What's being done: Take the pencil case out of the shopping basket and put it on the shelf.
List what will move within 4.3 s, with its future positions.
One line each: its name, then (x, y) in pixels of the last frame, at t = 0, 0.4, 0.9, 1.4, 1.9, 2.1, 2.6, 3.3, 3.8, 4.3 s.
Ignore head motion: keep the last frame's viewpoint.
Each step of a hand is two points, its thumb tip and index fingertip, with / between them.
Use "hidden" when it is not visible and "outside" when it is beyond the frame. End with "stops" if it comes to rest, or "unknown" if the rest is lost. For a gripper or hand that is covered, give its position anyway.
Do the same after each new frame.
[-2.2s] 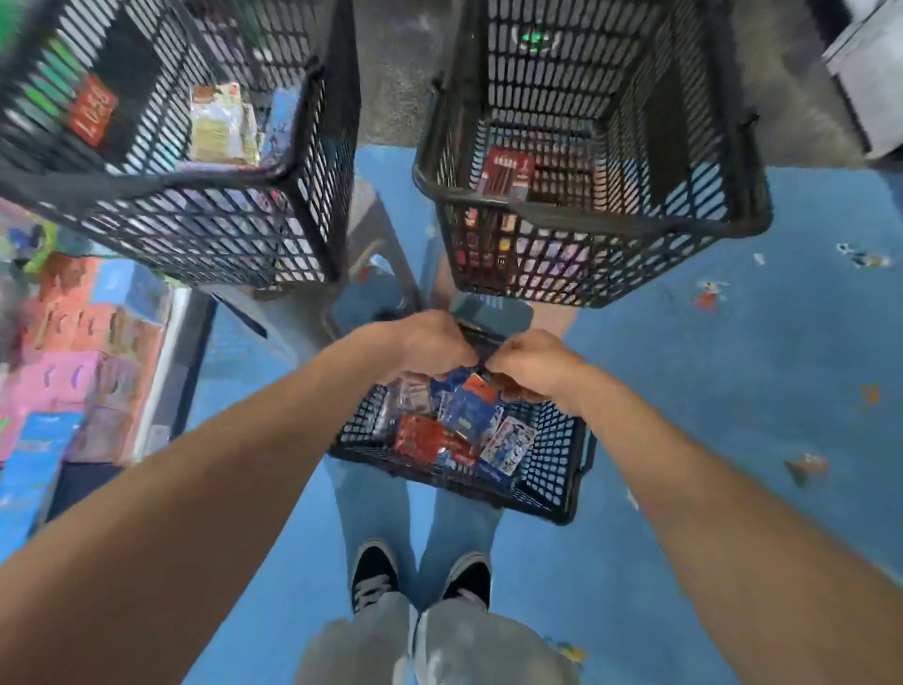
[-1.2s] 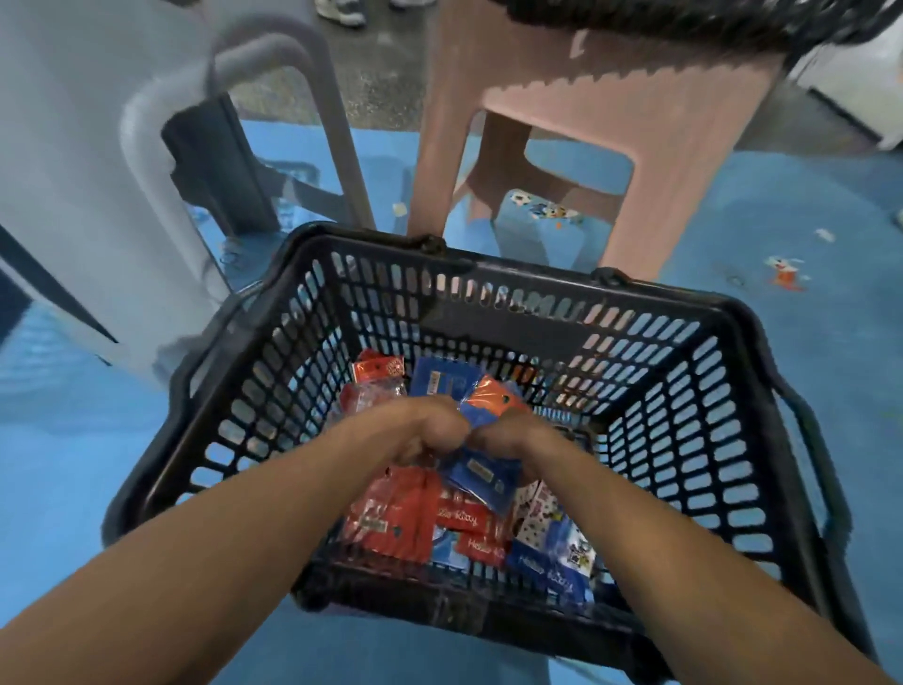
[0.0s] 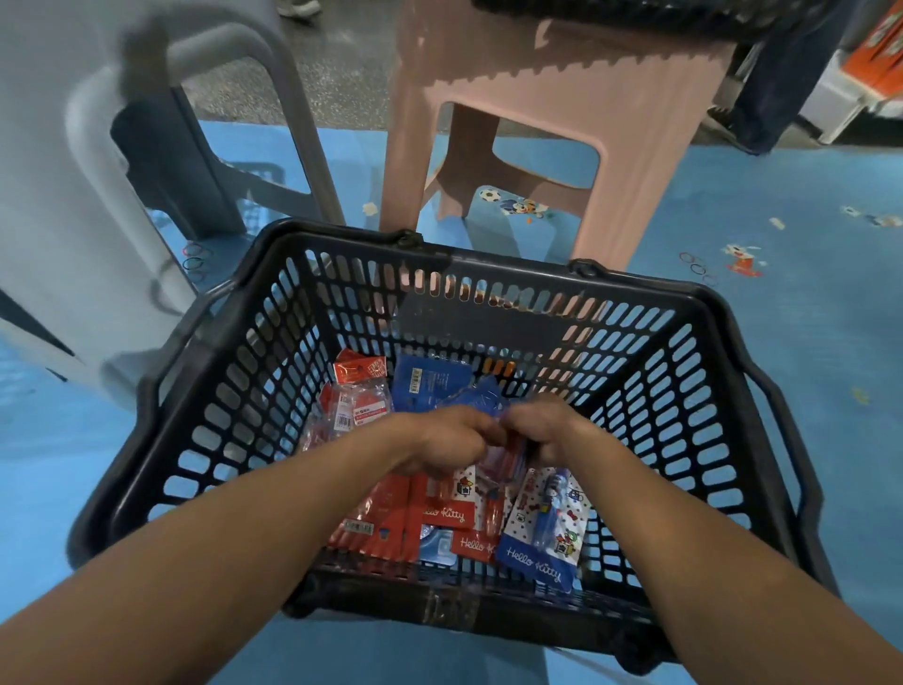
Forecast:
red and blue memo pad packs: (490, 431) (490, 432) (520, 432) (407, 346) (349, 369) (348, 369) (358, 342) hidden hidden hidden
blue-backed white memo pad pack: (429, 384) (429, 384) (429, 384) (429, 384) (429, 384) (417, 387) (396, 366) (358, 350) (348, 363) (378, 339)
red-backed pink memo pad packs: (381, 517) (381, 517) (381, 517) (381, 517) (381, 517) (381, 517) (381, 517) (381, 517) (374, 497) (392, 402)
left hand: (479, 457)/(507, 441) (462, 426)/(456, 399) (508, 431)/(500, 431) (415, 367)/(415, 349) (358, 376)/(358, 347) (352, 376)/(354, 356) (381, 378)/(384, 344) (368, 369)/(367, 344) (356, 377)/(354, 346) (402, 375)/(409, 364)
right hand: (491, 434)/(499, 432) (507, 419)/(511, 418) (512, 402)/(515, 405) (446, 323)/(443, 350) (434, 407)/(434, 409) (434, 371)/(434, 375) (432, 332)/(415, 350) (415, 378)/(418, 377) (387, 471)/(398, 471) (403, 343)/(410, 358)

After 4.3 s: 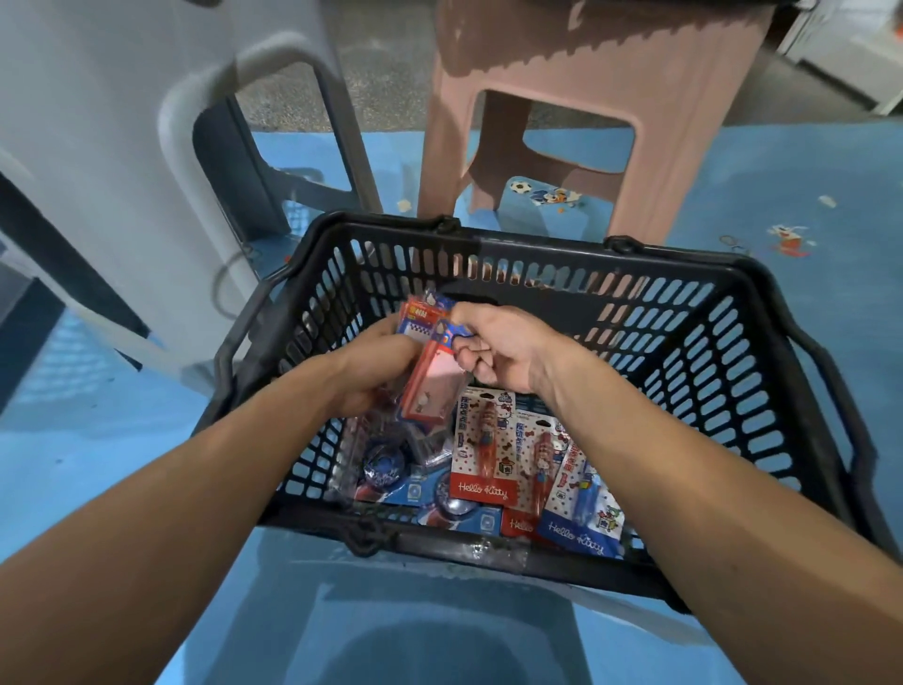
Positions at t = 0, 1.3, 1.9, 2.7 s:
blue-backed white memo pad pack: (420, 321) (449, 245) hidden hidden
red-backed pink memo pad packs: (436, 379) (458, 323) (463, 229) hidden
left hand: (445, 353)/(451, 343) (474, 352)/(474, 327) (485, 306)/(489, 247) unknown
right hand: (445, 323)/(452, 335) (477, 225)/(482, 279) (489, 163)/(479, 185) unknown

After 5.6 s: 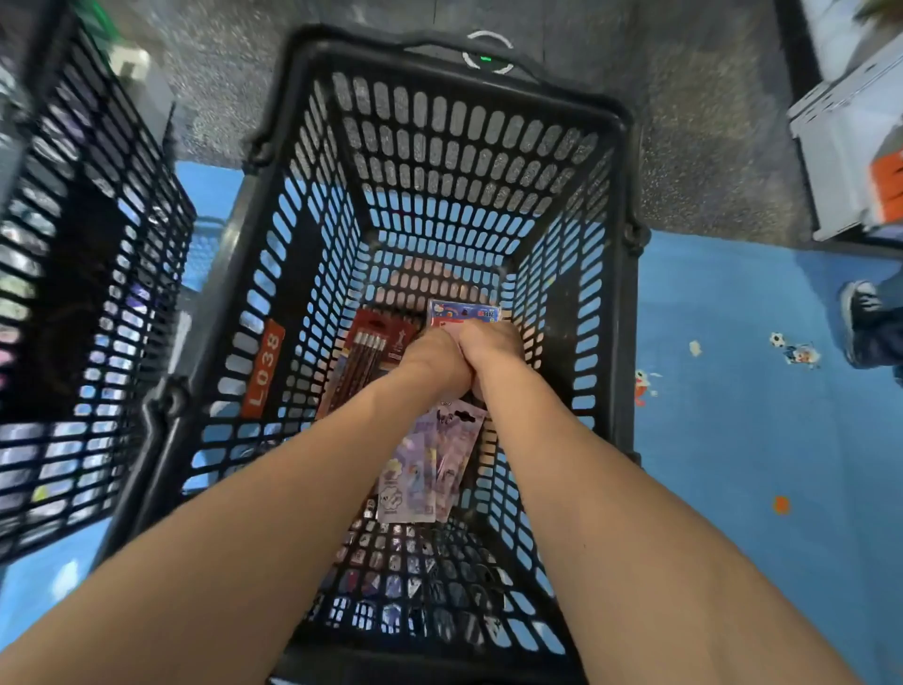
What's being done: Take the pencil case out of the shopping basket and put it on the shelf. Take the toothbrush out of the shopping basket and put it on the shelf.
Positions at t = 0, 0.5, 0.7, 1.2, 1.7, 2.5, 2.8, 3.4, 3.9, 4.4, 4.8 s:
red-backed pink memo pad packs: (463, 318) (461, 338) stops
red Hello Kitty pen pack: (347, 541) (347, 541) (347, 541) (347, 541) (347, 541) (347, 541) (347, 541) (348, 538) (336, 542) (307, 569) (311, 550)
red Hello Kitty pen pack: (381, 544) (381, 544) (381, 544) (381, 544) (381, 544) (381, 544) (381, 544) (371, 551) (395, 527) (346, 543) (336, 518)
left hand: (457, 362)/(453, 361) (381, 300)/(382, 299) (328, 320)/(325, 297) (178, 667)/outside outside (347, 561)/(342, 561) (353, 556)/(338, 547) (365, 535)/(341, 533) (345, 541)/(334, 544) (327, 532)/(339, 549) (319, 518)/(327, 514)
right hand: (451, 335)/(463, 334) (431, 328)/(430, 307) (404, 345)/(425, 307) (285, 648)/outside outside (382, 551)/(385, 550) (368, 547)/(384, 535) (367, 542)/(384, 537) (378, 527)/(407, 512) (332, 543)/(344, 537) (377, 534)/(379, 527)

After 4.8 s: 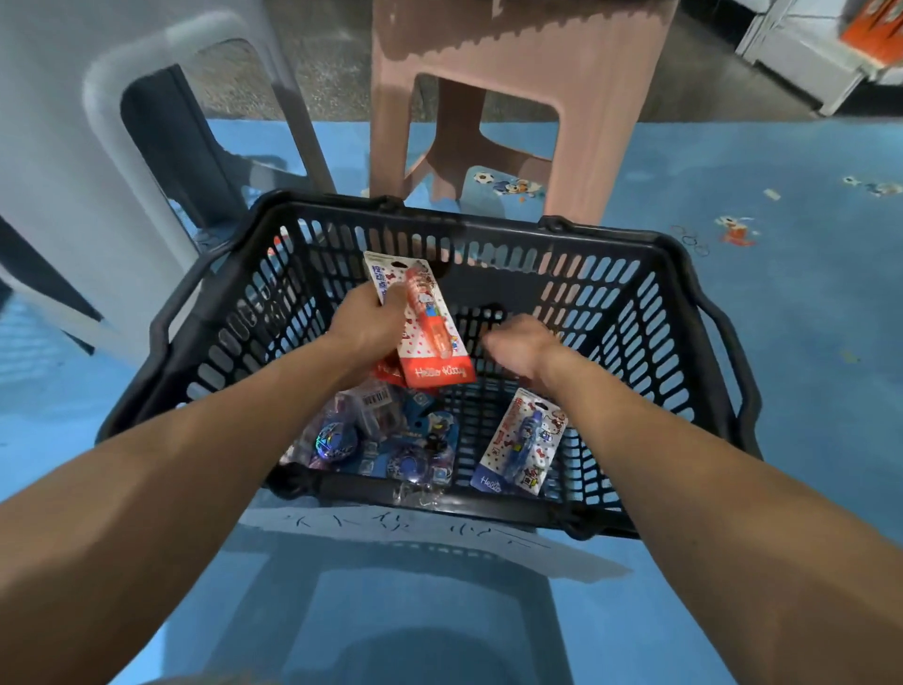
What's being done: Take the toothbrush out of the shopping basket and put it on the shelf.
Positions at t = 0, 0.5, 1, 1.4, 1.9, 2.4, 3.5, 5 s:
red Hello Kitty pen pack: (391, 367) (374, 387) (363, 401) (354, 395) (369, 394) hidden hidden hidden
red Hello Kitty pen pack: (422, 321) (411, 345) (411, 359) (404, 349) (415, 386) (278, 178) hidden hidden
blue Hello Kitty pen pack: (521, 445) (510, 454) (496, 410) (460, 338) (407, 301) (344, 220) hidden outside
left hand: (403, 278)/(409, 300) (397, 303)/(402, 319) (399, 328)/(406, 341) (386, 323)/(395, 339) (352, 238)/(412, 271) (316, 95)/(350, 179) unknown
right hand: (490, 342)/(488, 350) (506, 441)/(522, 450) (484, 396)/(491, 399) (451, 330)/(463, 324) (376, 295)/(421, 285) (325, 104)/(384, 154) unknown

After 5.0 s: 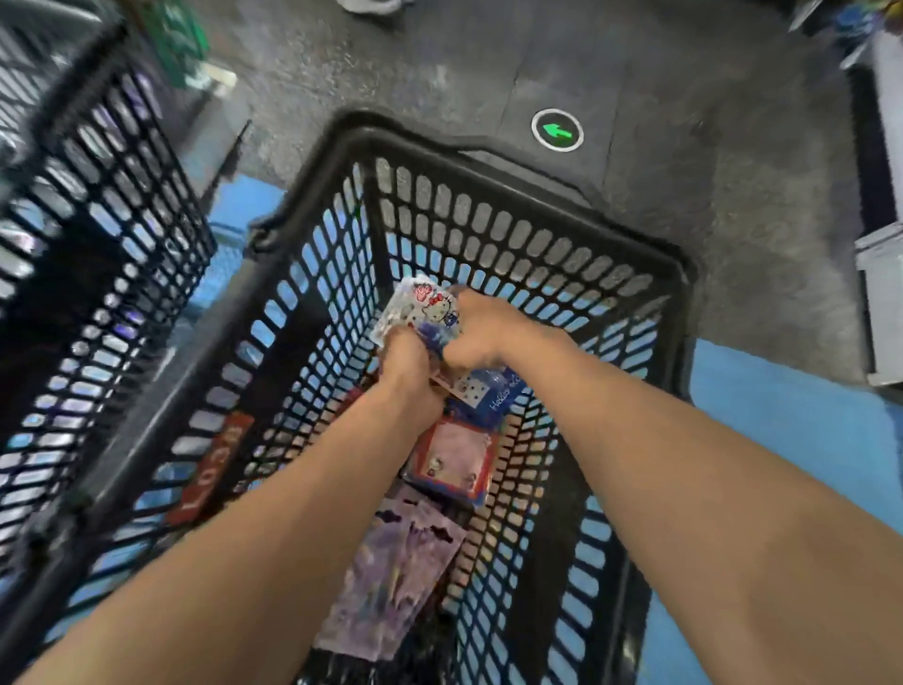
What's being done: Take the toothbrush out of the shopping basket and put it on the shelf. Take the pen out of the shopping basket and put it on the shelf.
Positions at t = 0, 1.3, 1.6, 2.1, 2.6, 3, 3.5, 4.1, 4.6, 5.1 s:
clear packet with red header: (282, 535) (282, 535) (282, 535) (282, 535) (282, 535) (282, 535) (282, 535) (282, 535) (282, 535) (316, 524)
clear packet with red header: hidden hidden hidden hidden hidden hidden hidden hidden (226, 595) (237, 576)
left hand: (408, 332)/(442, 332) (420, 358)/(432, 348) (426, 356)/(419, 336) (419, 362)/(404, 338) (390, 383)/(388, 334) (275, 509)/(297, 437) outside outside (235, 583)/(234, 594) (256, 565)/(259, 558)
right hand: (449, 358)/(453, 296) (468, 388)/(472, 312) (468, 378)/(477, 327) (470, 378)/(479, 326) (419, 404)/(451, 353) (333, 551)/(368, 508) outside outside (231, 600)/(260, 579) (279, 595)/(297, 583)

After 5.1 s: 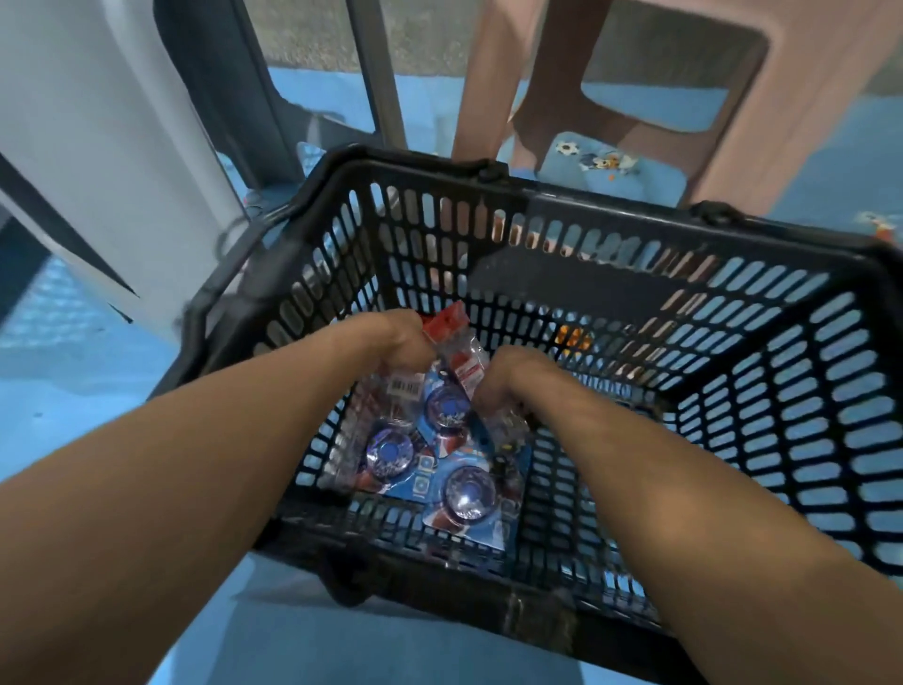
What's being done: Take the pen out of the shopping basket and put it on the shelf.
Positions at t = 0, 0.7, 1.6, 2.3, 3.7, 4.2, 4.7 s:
clear packet with red header: (467, 367) (487, 369) (515, 342) (496, 359) (516, 311) (494, 280) hidden
clear packet with red header: (402, 388) (432, 389) (486, 375) (487, 381) (507, 330) (430, 122) hidden
clear packet with red header: (351, 438) (351, 438) (351, 438) (342, 456) (484, 329) (331, 81) hidden
left hand: (427, 364)/(423, 365) (435, 392)/(430, 369) (479, 371)/(505, 364) (379, 398)/(351, 408) (483, 285)/(482, 282) (348, 149)/(475, 192) unknown
right hand: (477, 413)/(494, 398) (509, 395)/(507, 396) (483, 314)/(485, 365) (471, 390)/(484, 410) (458, 342)/(455, 330) (331, 161)/(298, 105) unknown

